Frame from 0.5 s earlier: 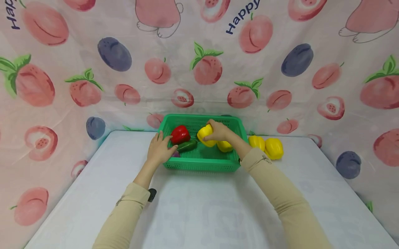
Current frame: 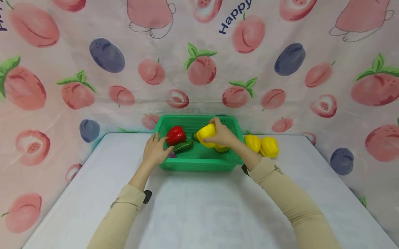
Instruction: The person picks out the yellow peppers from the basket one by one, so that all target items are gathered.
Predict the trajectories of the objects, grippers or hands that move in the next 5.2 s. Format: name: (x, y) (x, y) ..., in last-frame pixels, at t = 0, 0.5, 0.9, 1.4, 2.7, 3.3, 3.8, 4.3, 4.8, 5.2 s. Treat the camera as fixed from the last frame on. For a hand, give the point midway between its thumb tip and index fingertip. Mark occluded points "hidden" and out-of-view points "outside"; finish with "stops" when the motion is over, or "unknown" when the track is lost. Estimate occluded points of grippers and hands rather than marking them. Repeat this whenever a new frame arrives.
yellow bell pepper: (208, 136) (223, 139) (235, 141) (252, 145) (257, 163) stops
right hand: (207, 132) (221, 133) (233, 135) (251, 139) (256, 156) (257, 155) (257, 144) (231, 131) (214, 125) (211, 125)

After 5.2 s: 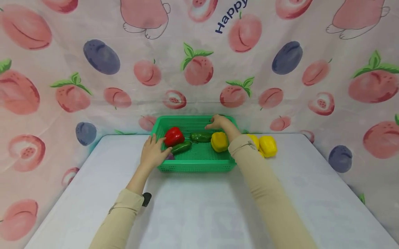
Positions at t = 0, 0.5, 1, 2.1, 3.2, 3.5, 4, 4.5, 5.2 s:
yellow bell pepper: (219, 142) (219, 142) (219, 143) (218, 135) (224, 136) (227, 137) (235, 137) (248, 139) (261, 147)
right hand: (209, 125) (213, 128) (215, 136) (215, 129) (220, 129) (224, 129) (234, 129) (246, 133) (259, 140)

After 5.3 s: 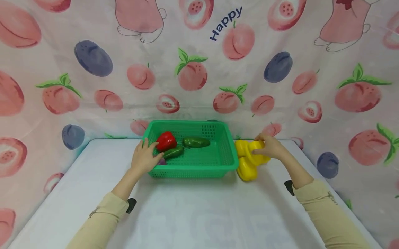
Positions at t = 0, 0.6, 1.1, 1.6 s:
yellow bell pepper: (256, 153) (268, 162) (267, 168) (267, 170)
right hand: (254, 147) (263, 155) (264, 162) (262, 163)

